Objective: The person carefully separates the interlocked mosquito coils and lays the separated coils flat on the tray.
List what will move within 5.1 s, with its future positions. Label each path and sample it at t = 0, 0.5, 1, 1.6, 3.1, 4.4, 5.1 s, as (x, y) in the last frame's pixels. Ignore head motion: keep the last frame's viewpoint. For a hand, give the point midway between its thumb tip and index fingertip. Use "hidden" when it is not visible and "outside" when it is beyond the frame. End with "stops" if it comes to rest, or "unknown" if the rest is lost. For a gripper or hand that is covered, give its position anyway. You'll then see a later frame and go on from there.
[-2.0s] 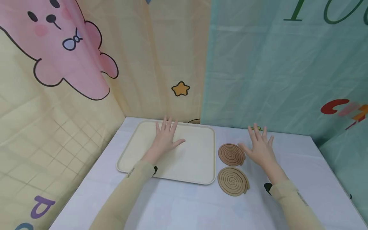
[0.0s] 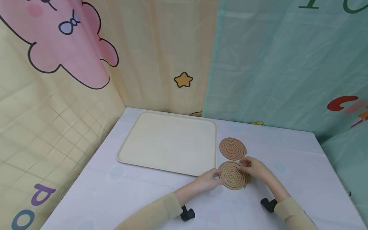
smaller tan mosquito coil: (233, 175) (233, 175) (233, 174) (234, 172) (206, 153) (201, 153) (201, 153)
larger tan mosquito coil: (233, 175) (235, 175) (234, 175) (235, 172) (207, 154) (202, 153) (202, 154)
left hand: (223, 177) (224, 173) (224, 172) (223, 171) (202, 148) (198, 146) (198, 148)
right hand: (240, 166) (242, 167) (243, 168) (243, 166) (219, 153) (213, 155) (212, 158)

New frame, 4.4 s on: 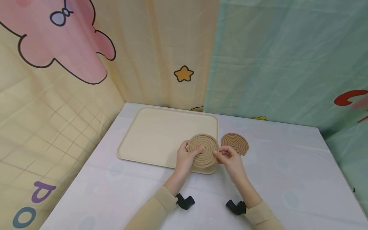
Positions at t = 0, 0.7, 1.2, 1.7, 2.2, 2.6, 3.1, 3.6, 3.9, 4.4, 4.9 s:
smaller tan mosquito coil: (202, 150) (202, 150) (204, 156) (201, 153) (204, 157) (205, 159) (202, 156) (204, 159) (203, 160) (202, 155) (201, 156)
larger tan mosquito coil: (203, 151) (203, 151) (205, 156) (202, 153) (205, 158) (206, 160) (203, 157) (204, 160) (204, 160) (202, 156) (202, 156)
left hand: (199, 144) (199, 145) (202, 147) (197, 145) (204, 151) (205, 153) (200, 151) (203, 154) (202, 154) (200, 151) (200, 151)

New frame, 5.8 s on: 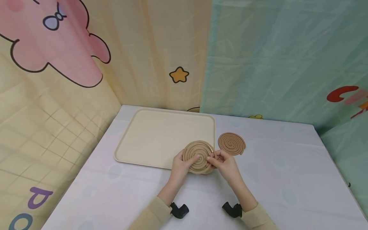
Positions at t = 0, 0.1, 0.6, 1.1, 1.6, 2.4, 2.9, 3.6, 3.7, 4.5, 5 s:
smaller tan mosquito coil: (198, 157) (198, 157) (201, 164) (198, 159) (202, 168) (202, 166) (199, 161) (198, 174) (197, 171) (199, 167) (195, 163)
larger tan mosquito coil: (199, 157) (199, 157) (202, 164) (199, 160) (204, 169) (203, 167) (201, 161) (200, 173) (199, 170) (201, 165) (198, 162)
left hand: (196, 152) (197, 153) (201, 163) (195, 155) (201, 164) (198, 162) (195, 156) (199, 160) (197, 157) (192, 154) (186, 152)
right hand: (208, 160) (208, 160) (208, 161) (206, 159) (207, 163) (203, 161) (204, 159) (201, 172) (201, 168) (209, 158) (208, 159)

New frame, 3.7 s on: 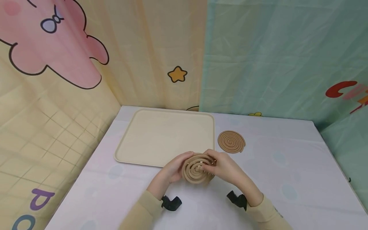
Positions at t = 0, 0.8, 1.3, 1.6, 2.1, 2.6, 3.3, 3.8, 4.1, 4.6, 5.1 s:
smaller tan mosquito coil: (197, 169) (198, 166) (194, 162) (197, 166) (196, 160) (190, 153) (176, 149) (168, 147) (168, 149) (168, 153) (168, 154)
larger tan mosquito coil: (199, 169) (201, 164) (197, 160) (200, 164) (199, 158) (198, 150) (201, 149) (202, 149) (201, 150) (198, 154) (198, 154)
left hand: (197, 156) (192, 153) (185, 151) (188, 154) (185, 152) (179, 150) (164, 147) (155, 144) (157, 144) (158, 146) (157, 150)
right hand: (200, 166) (208, 156) (208, 157) (209, 156) (210, 153) (209, 151) (212, 148) (212, 145) (210, 145) (207, 147) (207, 149)

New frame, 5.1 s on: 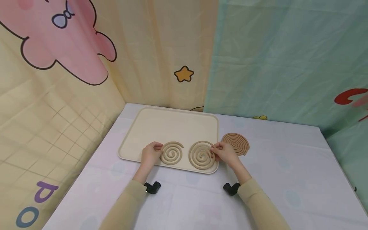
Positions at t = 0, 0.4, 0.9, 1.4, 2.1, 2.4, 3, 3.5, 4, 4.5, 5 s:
reddish-brown double mosquito coil: (235, 144) (235, 144) (235, 144) (235, 144) (234, 145) (234, 145) (235, 146) (231, 142) (217, 142) (207, 143) (205, 142)
left hand: (160, 149) (159, 151) (159, 151) (163, 146) (225, 153) (230, 151) (229, 148) (221, 143) (209, 137) (198, 136) (202, 138)
right hand: (211, 150) (212, 149) (208, 157) (217, 149) (244, 141) (244, 142) (244, 141) (242, 140) (230, 141) (221, 144) (214, 151)

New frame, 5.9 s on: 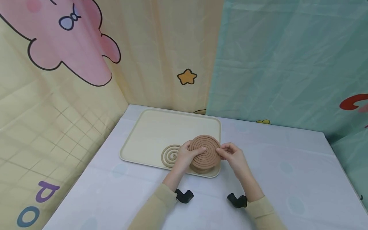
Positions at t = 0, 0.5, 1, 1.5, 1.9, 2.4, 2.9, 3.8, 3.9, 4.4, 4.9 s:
reddish-brown double mosquito coil: (205, 152) (198, 148) (204, 159) (199, 156) (202, 161) (198, 155) (199, 162) (202, 166) (202, 168) (199, 160) (201, 170)
left hand: (202, 145) (192, 140) (204, 153) (198, 149) (201, 155) (195, 151) (197, 156) (200, 161) (201, 163) (196, 155) (200, 163)
right hand: (217, 150) (209, 153) (213, 156) (210, 157) (210, 157) (209, 156) (208, 159) (206, 161) (205, 161) (205, 156) (204, 161)

